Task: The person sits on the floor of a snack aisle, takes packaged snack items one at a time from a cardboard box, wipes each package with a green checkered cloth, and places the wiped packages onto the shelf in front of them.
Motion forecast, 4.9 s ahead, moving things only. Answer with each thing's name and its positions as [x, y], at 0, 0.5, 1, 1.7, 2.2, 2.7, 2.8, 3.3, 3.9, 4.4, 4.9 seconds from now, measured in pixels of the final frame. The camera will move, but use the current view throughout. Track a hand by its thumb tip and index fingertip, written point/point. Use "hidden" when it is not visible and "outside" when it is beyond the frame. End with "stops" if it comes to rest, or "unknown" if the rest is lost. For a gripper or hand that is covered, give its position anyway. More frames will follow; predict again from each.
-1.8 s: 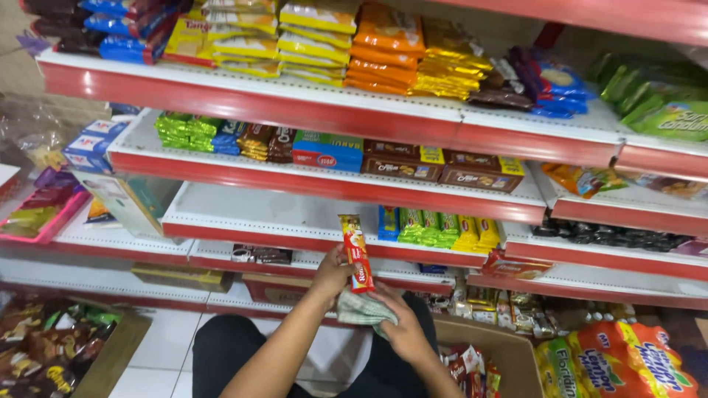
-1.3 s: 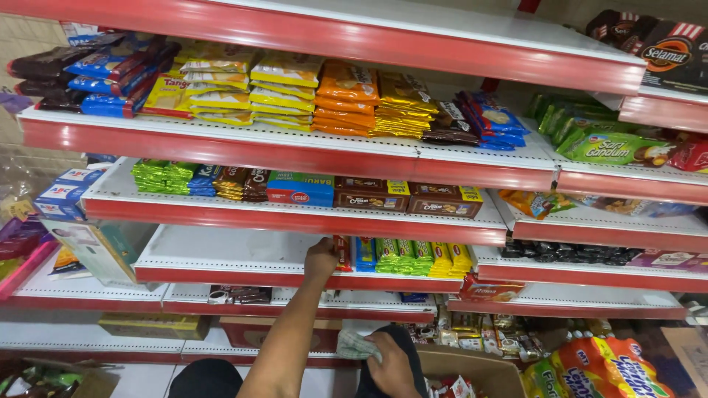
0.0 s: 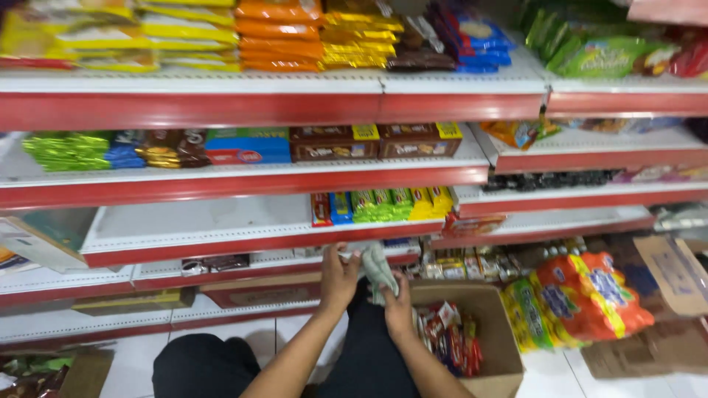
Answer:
green checkered cloth: [377, 269] [436, 297] [443, 292] [444, 288] [437, 283] [350, 293] [331, 335] [330, 335] [336, 330] [306, 335] [336, 300]
red Roma biscuit packet: hidden hidden hidden hidden [433, 338] [386, 294] [344, 305] [301, 338] [292, 353] [309, 351] [290, 343]
left hand: [351, 250]/[342, 240] [428, 310]/[427, 282] [439, 302]/[439, 277] [441, 298]/[441, 275] [435, 296]/[431, 270] [350, 293]/[340, 284] [332, 307]/[334, 298] [303, 339]/[311, 325] [300, 349]/[279, 327] [285, 338]/[306, 320] [275, 327]/[290, 311]
right hand: [380, 287]/[383, 274] [467, 324]/[452, 326] [446, 368]/[448, 363] [434, 368]/[435, 365] [429, 338]/[426, 341] [383, 323]/[381, 307] [353, 338]/[350, 322] [330, 344]/[322, 341] [335, 338]/[337, 321] [333, 343]/[305, 331] [348, 321]/[342, 294]

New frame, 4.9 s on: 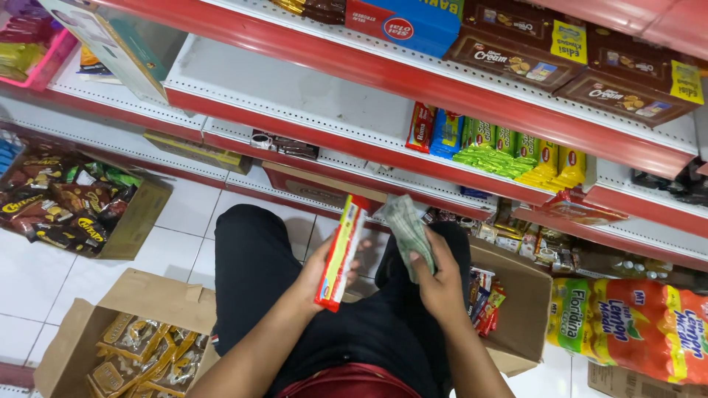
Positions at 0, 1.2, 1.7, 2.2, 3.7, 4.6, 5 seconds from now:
green checkered cloth: [407, 232] [406, 226] [399, 238] [398, 239] [400, 241] [410, 231] [490, 240]
red Roma biscuit packet: [342, 252] [394, 147] [387, 120] [389, 122] [393, 128] [399, 126] [399, 126]
left hand: [333, 232]/[350, 221] [392, 164]/[381, 139] [382, 115]/[378, 110] [385, 122]/[381, 106] [383, 136]/[381, 107] [395, 143]/[390, 126] [489, 251]/[489, 213]
right hand: [413, 258]/[416, 228] [429, 244]/[423, 223] [423, 248]/[417, 234] [420, 247]/[415, 235] [421, 250]/[416, 238] [429, 245]/[427, 229] [474, 280]/[481, 252]

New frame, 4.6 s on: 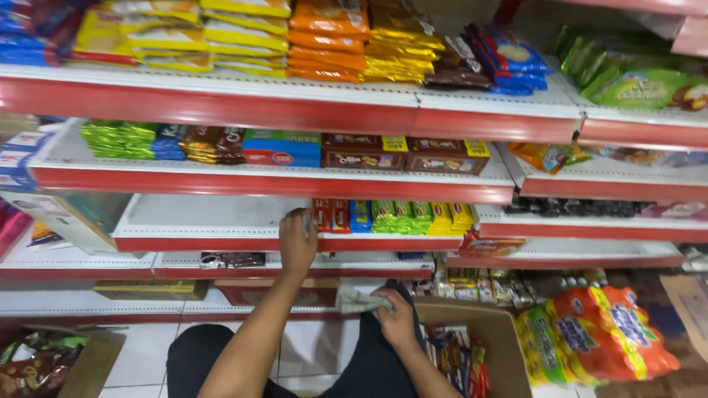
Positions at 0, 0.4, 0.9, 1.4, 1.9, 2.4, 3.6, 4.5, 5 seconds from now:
green checkered cloth: [362, 300] [426, 285] [460, 311] [465, 307] [465, 300] [421, 292] [334, 302] [329, 294] outside
red Roma biscuit packet: hidden hidden hidden hidden hidden [459, 325] [307, 372] [292, 348] [273, 315]
left hand: [324, 228]/[317, 215] [428, 295]/[418, 262] [446, 315]/[460, 296] [455, 317]/[463, 294] [458, 311]/[460, 284] [419, 294]/[414, 277] [308, 366]/[303, 325] [268, 315]/[308, 303] [238, 300]/[271, 278]
right hand: [382, 307]/[376, 293] [428, 327]/[427, 299] [452, 355]/[456, 360] [451, 358]/[459, 358] [451, 347]/[460, 347] [469, 325]/[473, 323] [346, 326]/[339, 293] [344, 311]/[333, 284] [332, 378]/[301, 377]

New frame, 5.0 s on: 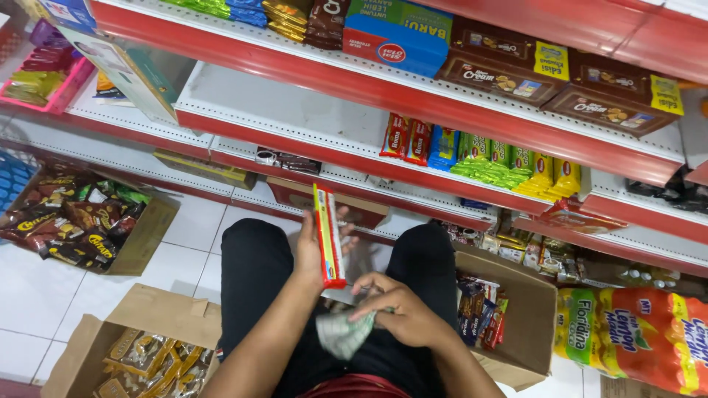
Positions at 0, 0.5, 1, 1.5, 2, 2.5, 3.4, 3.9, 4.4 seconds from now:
green checkered cloth: [344, 331] [385, 268] [403, 244] [402, 247] [403, 247] [419, 241] [509, 269] [518, 269] [518, 266]
red Roma biscuit packet: [329, 237] [391, 197] [394, 140] [399, 148] [399, 146] [406, 127] stops
left hand: [300, 214]/[332, 199] [386, 224]/[381, 193] [398, 139]/[392, 126] [405, 143]/[397, 131] [405, 143]/[407, 134] [416, 195]/[411, 185] [490, 270]/[519, 250] [502, 267]/[522, 251] [505, 268]/[521, 253]
right hand: [379, 313]/[351, 304] [407, 278]/[389, 246] [418, 255]/[414, 242] [417, 258]/[413, 245] [418, 256]/[413, 244] [424, 251]/[423, 237] [498, 304]/[490, 310] [480, 307]/[489, 307] [493, 292]/[510, 297]

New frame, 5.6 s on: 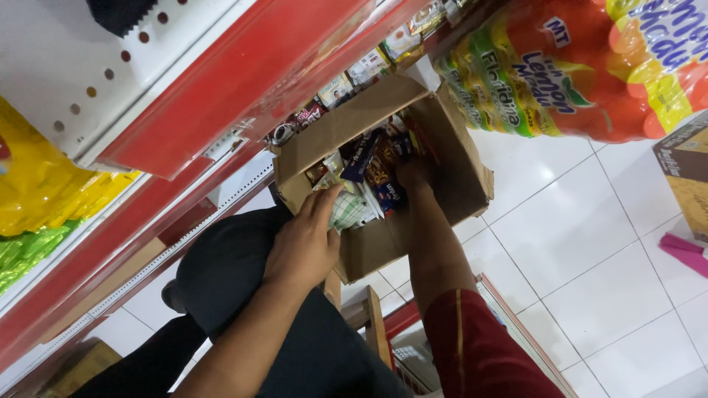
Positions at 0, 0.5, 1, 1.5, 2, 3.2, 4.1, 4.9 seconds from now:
green checkered cloth: [346, 209] [313, 224] [131, 378] outside outside outside outside [144, 343]
red Roma biscuit packet: hidden [389, 192] outside outside outside outside outside outside
left hand: [334, 232]/[336, 183] [315, 237]/[274, 184] outside/[137, 385] outside outside outside outside outside
right hand: [396, 159]/[412, 151] [388, 199]/[395, 202] outside outside outside outside outside [176, 335]/[147, 329]

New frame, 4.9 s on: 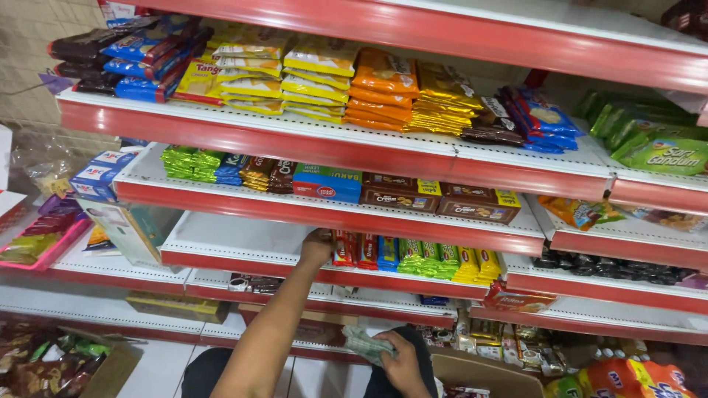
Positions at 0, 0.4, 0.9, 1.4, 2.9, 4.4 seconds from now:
green checkered cloth: [366, 344] [370, 348] [368, 349] [368, 349] [491, 358] [365, 342]
left hand: [341, 244]/[332, 231] [346, 249]/[339, 241] [348, 249]/[342, 240] [349, 249]/[343, 237] [485, 362]/[487, 343] [368, 326]/[359, 315]
right hand: [385, 353]/[378, 338] [388, 358]/[380, 345] [385, 358]/[377, 344] [385, 358]/[377, 343] outside [417, 387]/[416, 369]

